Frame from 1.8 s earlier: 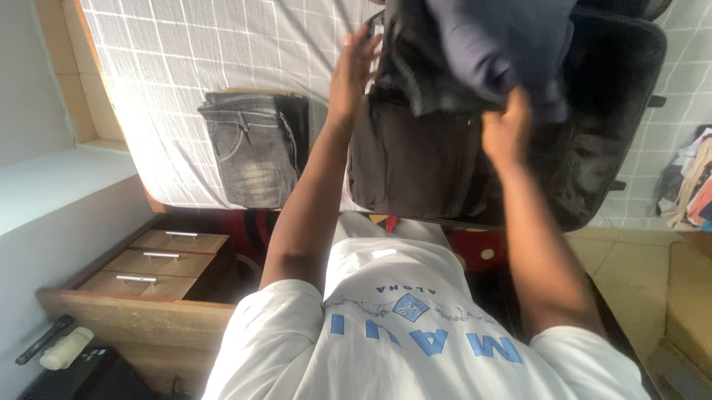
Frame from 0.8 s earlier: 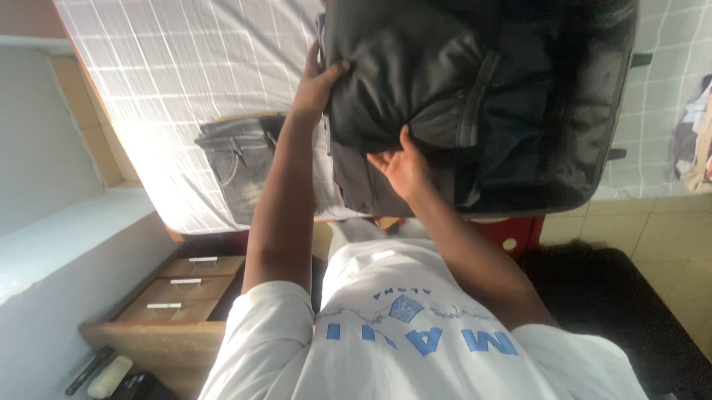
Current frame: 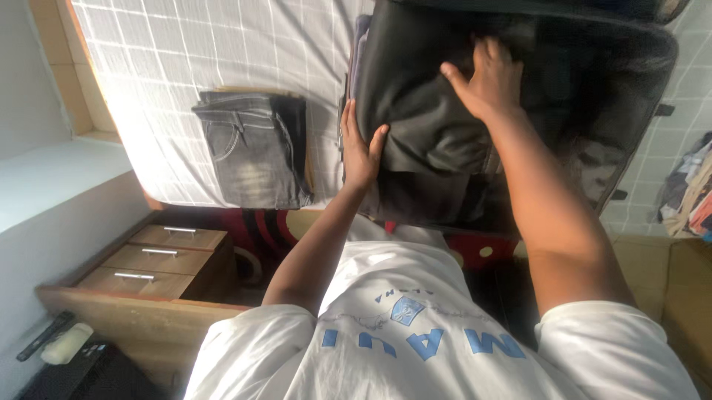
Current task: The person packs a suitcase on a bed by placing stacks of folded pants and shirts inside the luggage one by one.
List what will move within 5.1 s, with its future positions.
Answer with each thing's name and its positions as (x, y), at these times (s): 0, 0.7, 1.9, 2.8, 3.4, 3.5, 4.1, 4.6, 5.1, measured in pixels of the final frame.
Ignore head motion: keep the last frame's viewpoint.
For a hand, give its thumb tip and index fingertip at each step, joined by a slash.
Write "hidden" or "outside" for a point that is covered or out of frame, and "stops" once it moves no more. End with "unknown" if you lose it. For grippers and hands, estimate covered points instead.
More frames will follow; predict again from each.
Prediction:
folded lavender and dark grey clothes stack: (432, 89) (433, 92) (443, 68) (447, 89) stops
folded faded grey jeans: (251, 150) (251, 150) (251, 150) (251, 150) (251, 150) (251, 150) (255, 175) (231, 178) (240, 169)
left hand: (386, 126)/(350, 100) (415, 46)/outside (421, 13)/outside (374, 158)/(347, 123) (226, 204)/(205, 199) (216, 202)/(199, 198) (226, 219)/(234, 223) (235, 210)/(246, 203) (243, 229)/(254, 212)
right hand: (445, 65)/(479, 32) (453, 46)/(485, 19) (488, 10)/outside (465, 148)/(494, 125) (299, 193)/(313, 178) (295, 191)/(311, 177) (285, 198)/(293, 198) (269, 209)/(270, 203) (252, 187)/(253, 184)

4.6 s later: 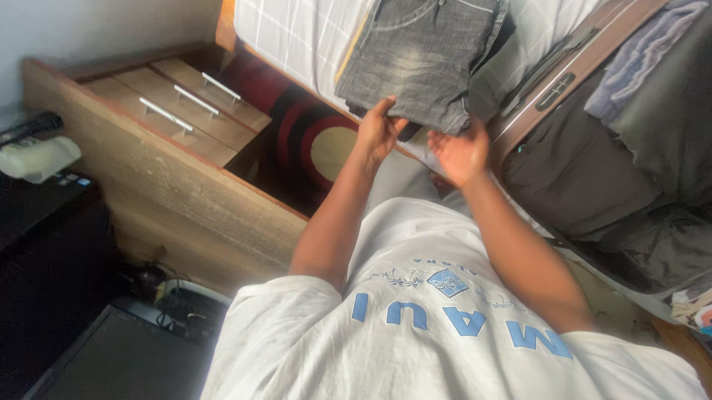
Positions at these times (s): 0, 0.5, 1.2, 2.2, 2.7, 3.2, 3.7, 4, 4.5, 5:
folded faded grey jeans: (421, 58) (451, 52) (649, 181) (638, 140) (598, 146) (645, 173) stops
folded charcoal and tan pants stack: (498, 50) (498, 50) (498, 50) (498, 50) (498, 50) (498, 50) (498, 50) (498, 50) (498, 50) (455, 62)
left hand: (392, 96)/(403, 95) (409, 122)/(424, 110) (582, 176)/(572, 145) (551, 144)/(549, 127) (523, 122)/(523, 112) outside outside outside (493, 86)/(481, 56) (407, 67)/(376, 42)
right hand: (462, 116)/(445, 109) (461, 81)/(455, 78) (710, 213)/(707, 206) (601, 191)/(612, 200) (578, 187)/(585, 196) outside outside outside outside (469, 100)/(481, 97)

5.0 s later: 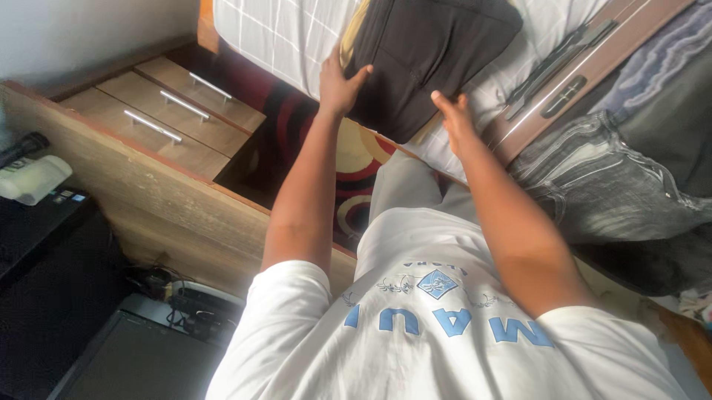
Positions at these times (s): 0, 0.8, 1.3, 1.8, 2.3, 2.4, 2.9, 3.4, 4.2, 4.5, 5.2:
folded charcoal and tan pants stack: (423, 58) (424, 56) (602, 152) (618, 116) (622, 125) (617, 130) (626, 140) (618, 141) (609, 144) stops
left hand: (369, 69)/(336, 43) (386, 76)/(387, 63) (557, 173)/(544, 133) (581, 139)/(553, 107) (575, 145)/(564, 113) (571, 153)/(560, 116) (710, 108)/outside (695, 102)/(710, 41) outside outside outside
right hand: (436, 98)/(454, 90) (468, 83)/(464, 74) (707, 228)/(689, 183) (626, 209)/(630, 184) (643, 216)/(610, 187) (625, 207)/(606, 189) (580, 186)/(633, 169) (611, 184)/(638, 168) (708, 68)/outside outside outside

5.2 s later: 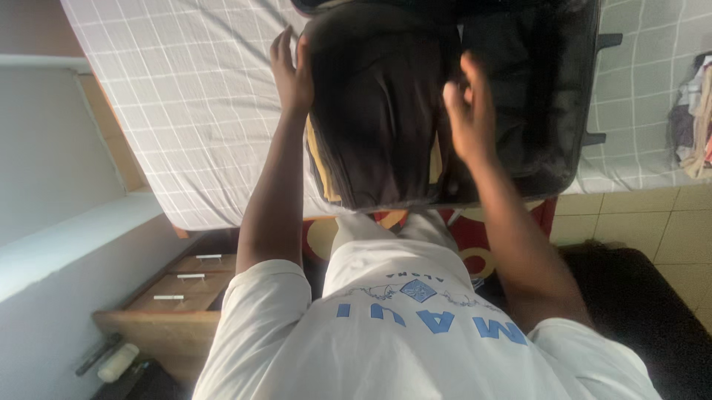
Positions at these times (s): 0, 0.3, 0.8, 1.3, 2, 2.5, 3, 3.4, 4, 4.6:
folded charcoal and tan pants stack: (376, 120) (394, 119) (403, 119) (422, 116) stops
left hand: (305, 40)/(289, 24) (366, 172)/(324, 160) (377, 161)/(338, 159) (392, 161)/(377, 163) (401, 161)/(368, 172) (379, 167)/(355, 172) (550, 231)/(552, 216) (630, 207)/(635, 199) outside outside
right hand: (448, 90)/(469, 59) (422, 194)/(458, 163) (439, 186)/(454, 165) (441, 195)/(443, 175) (444, 199)/(445, 181) (489, 211)/(482, 193) (560, 225)/(549, 211) (655, 221)/(639, 207) outside outside

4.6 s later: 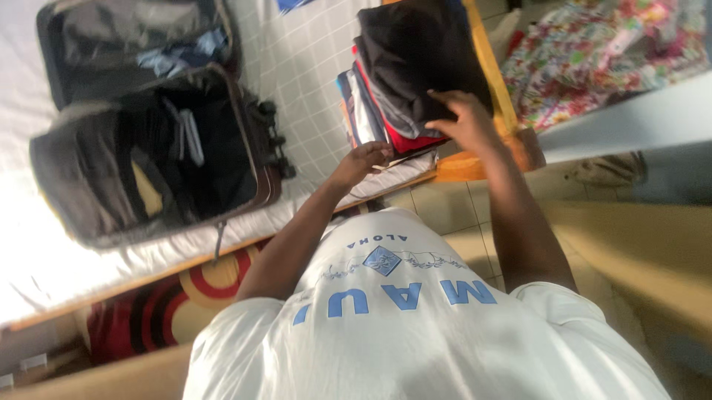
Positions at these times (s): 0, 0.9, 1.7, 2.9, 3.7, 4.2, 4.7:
folded shirt stack with black top: (421, 67) (437, 79) (456, 95) (442, 74) (366, 169) (284, 182) (220, 126)
left hand: (383, 151)/(390, 146) (422, 137)/(422, 111) (441, 156)/(440, 138) (427, 113)/(422, 97) (244, 177)/(295, 154) (224, 213)/(235, 198) (182, 127)/(181, 128)
right hand: (429, 123)/(433, 90) (434, 153)/(455, 98) (467, 142)/(478, 94) (491, 101)/(467, 90) (397, 159)/(371, 142) (305, 161)/(300, 163) (228, 102)/(238, 95)

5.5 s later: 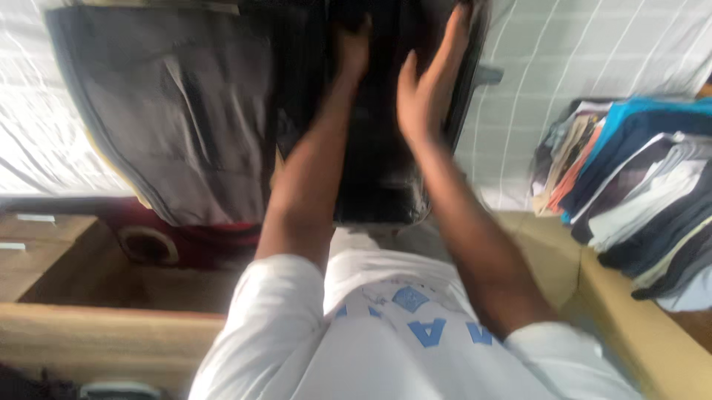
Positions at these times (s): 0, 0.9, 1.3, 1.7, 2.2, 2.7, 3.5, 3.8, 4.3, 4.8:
folded shirt stack with white top: (684, 261) (684, 261) (684, 261) (684, 261) (684, 261) outside outside outside outside outside
left hand: (365, 5)/(344, 4) (350, 106)/(356, 110) (428, 174)/(435, 163) (521, 194)/(519, 185) (647, 286)/(646, 258) (647, 280)/(647, 257) (644, 275)/(635, 260) (643, 285)/(628, 270) outside/(709, 293) outside/(698, 257)
right hand: (414, 64)/(453, 35) (426, 116)/(408, 120) (447, 177)/(427, 168) (542, 260)/(554, 221) (685, 345)/outside outside outside outside outside outside

